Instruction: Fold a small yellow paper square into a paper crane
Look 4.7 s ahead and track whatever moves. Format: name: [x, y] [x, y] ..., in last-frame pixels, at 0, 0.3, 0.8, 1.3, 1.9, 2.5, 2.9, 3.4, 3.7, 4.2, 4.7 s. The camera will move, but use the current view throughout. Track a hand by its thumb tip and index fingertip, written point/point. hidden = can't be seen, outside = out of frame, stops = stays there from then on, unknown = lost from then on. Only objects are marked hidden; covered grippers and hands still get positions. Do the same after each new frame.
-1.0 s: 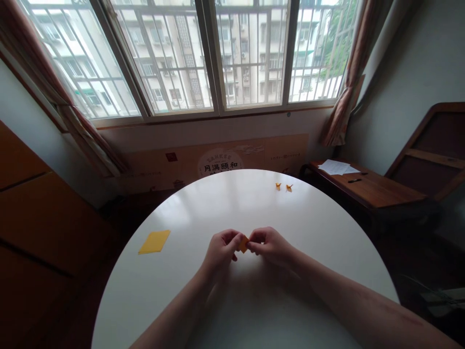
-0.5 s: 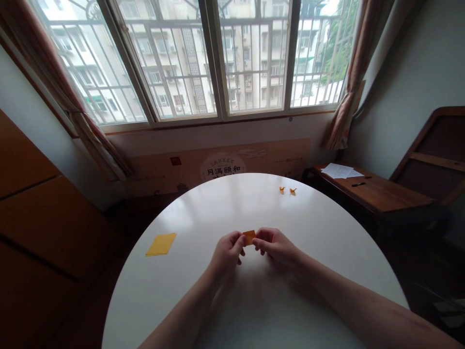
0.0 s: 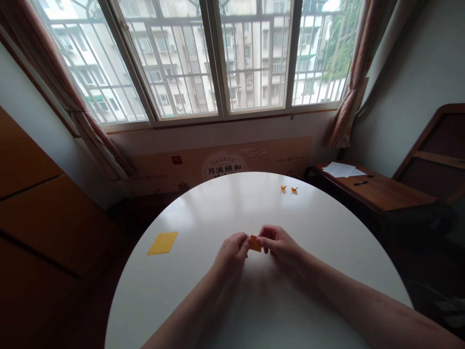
left hand: [250, 240]/[251, 250] [248, 241]/[251, 248] [255, 245]/[252, 249] [256, 251]/[251, 254] [251, 249]/[249, 252] [255, 245]/[254, 250] [248, 237]/[248, 246] [249, 238]/[247, 246] [252, 242]/[249, 238] stops
right hand: [254, 240]/[260, 244] [254, 239]/[261, 245] [253, 243]/[257, 248] [253, 245]/[257, 250] [254, 239]/[259, 244] [253, 240]/[257, 244] [261, 237]/[254, 229] [257, 250]/[252, 246] [255, 250]/[252, 247] [255, 243]/[250, 233] [257, 247]/[255, 246]

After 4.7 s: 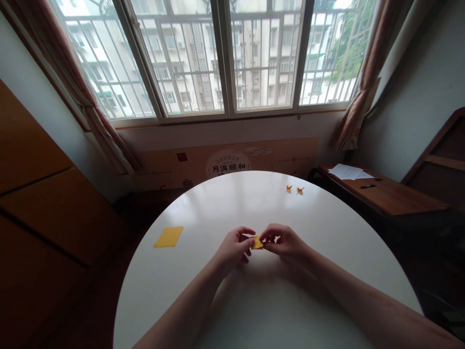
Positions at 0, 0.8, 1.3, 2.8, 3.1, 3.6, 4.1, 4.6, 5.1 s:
small folded yellow paper: [258, 242] [262, 252] [263, 257] [267, 262] stops
left hand: [257, 240]/[255, 235] [252, 260]/[267, 265] [256, 268]/[269, 274] [264, 281]/[269, 281] [264, 280]/[273, 277] [265, 280]/[274, 273] [266, 279]/[274, 273] stops
right hand: [263, 245]/[261, 243] [268, 254]/[265, 255] [270, 257]/[266, 261] [273, 261]/[273, 265] stops

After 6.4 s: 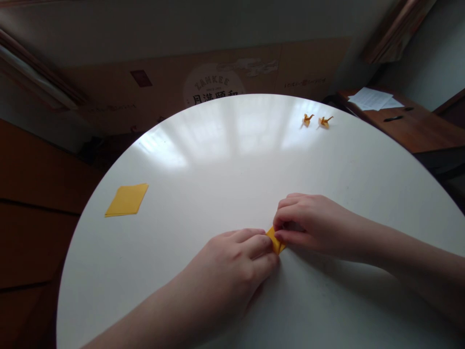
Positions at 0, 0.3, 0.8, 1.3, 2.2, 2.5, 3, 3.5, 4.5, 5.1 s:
left hand: [272, 272]/[280, 270] [273, 272]/[288, 257] [269, 269]/[284, 260] [268, 274]/[286, 258] [271, 270]/[289, 254] [272, 270]/[287, 257] [273, 270]/[287, 256] [272, 270]/[285, 260] [270, 280]/[288, 266] [280, 295]/[285, 253]
right hand: [279, 234]/[281, 239] [278, 233]/[281, 239] [279, 233]/[280, 238] [281, 232]/[280, 238] [281, 233]/[282, 240] [281, 233]/[281, 240] [281, 233]/[283, 241] [281, 233]/[283, 241] [281, 231]/[284, 232] [278, 225]/[287, 227]

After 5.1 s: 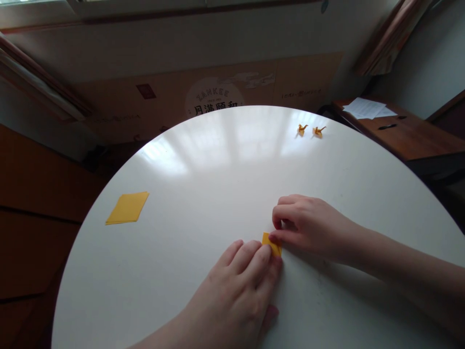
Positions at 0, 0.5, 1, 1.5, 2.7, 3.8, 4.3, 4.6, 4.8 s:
small folded yellow paper: [272, 244] [273, 243] [270, 243] [272, 243] [270, 243] [271, 244] [270, 248] [263, 238] [264, 244]
left hand: [276, 302]/[281, 260] [281, 308]/[284, 260] [286, 310]/[280, 254] [287, 310]/[281, 255] [288, 317]/[281, 257] [287, 312]/[279, 251] [257, 261]/[271, 248] [268, 279]/[273, 245] [267, 274]/[270, 243]
right hand: [274, 232]/[283, 233] [278, 222]/[280, 228] [283, 245]/[281, 253] [277, 232]/[273, 242] [290, 248]/[291, 263] [278, 234]/[277, 245] [283, 224]/[276, 228] [285, 233]/[277, 237] [281, 237]/[275, 230]

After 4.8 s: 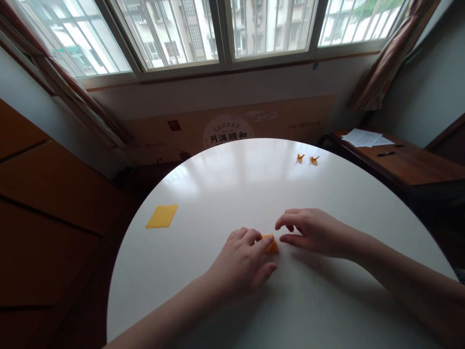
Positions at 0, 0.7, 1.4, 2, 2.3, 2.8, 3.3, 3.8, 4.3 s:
left hand: [272, 266]/[274, 244] [262, 269]/[272, 268] [252, 238]/[259, 231] [260, 250]/[268, 251] [256, 246]/[261, 247] [260, 249]/[270, 250] [265, 250]/[270, 249] [268, 249]/[269, 247] [268, 245]/[268, 250]
right hand: [283, 238]/[278, 234] [284, 237]/[281, 236] [281, 237]/[277, 241] [277, 243]/[276, 253] [278, 245]/[282, 252] [278, 243]/[275, 252] [274, 245]/[280, 250] [280, 244]/[281, 248] [278, 245]/[281, 254]

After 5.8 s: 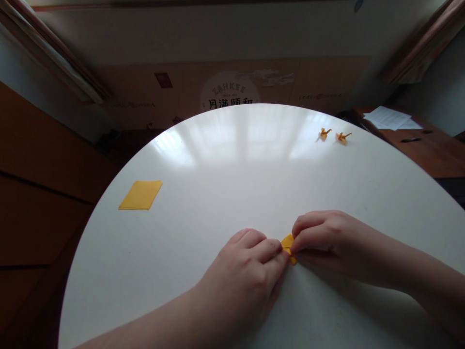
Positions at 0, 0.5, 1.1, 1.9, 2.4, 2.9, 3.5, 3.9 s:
left hand: [287, 273]/[296, 261] [287, 273]/[295, 260] [278, 274]/[289, 258] [290, 290]/[296, 260] [290, 293]/[294, 254] stops
right hand: [300, 253]/[297, 264] [300, 253]/[295, 261] [301, 250]/[299, 257] [301, 244]/[297, 250] [305, 253]/[295, 263] unknown

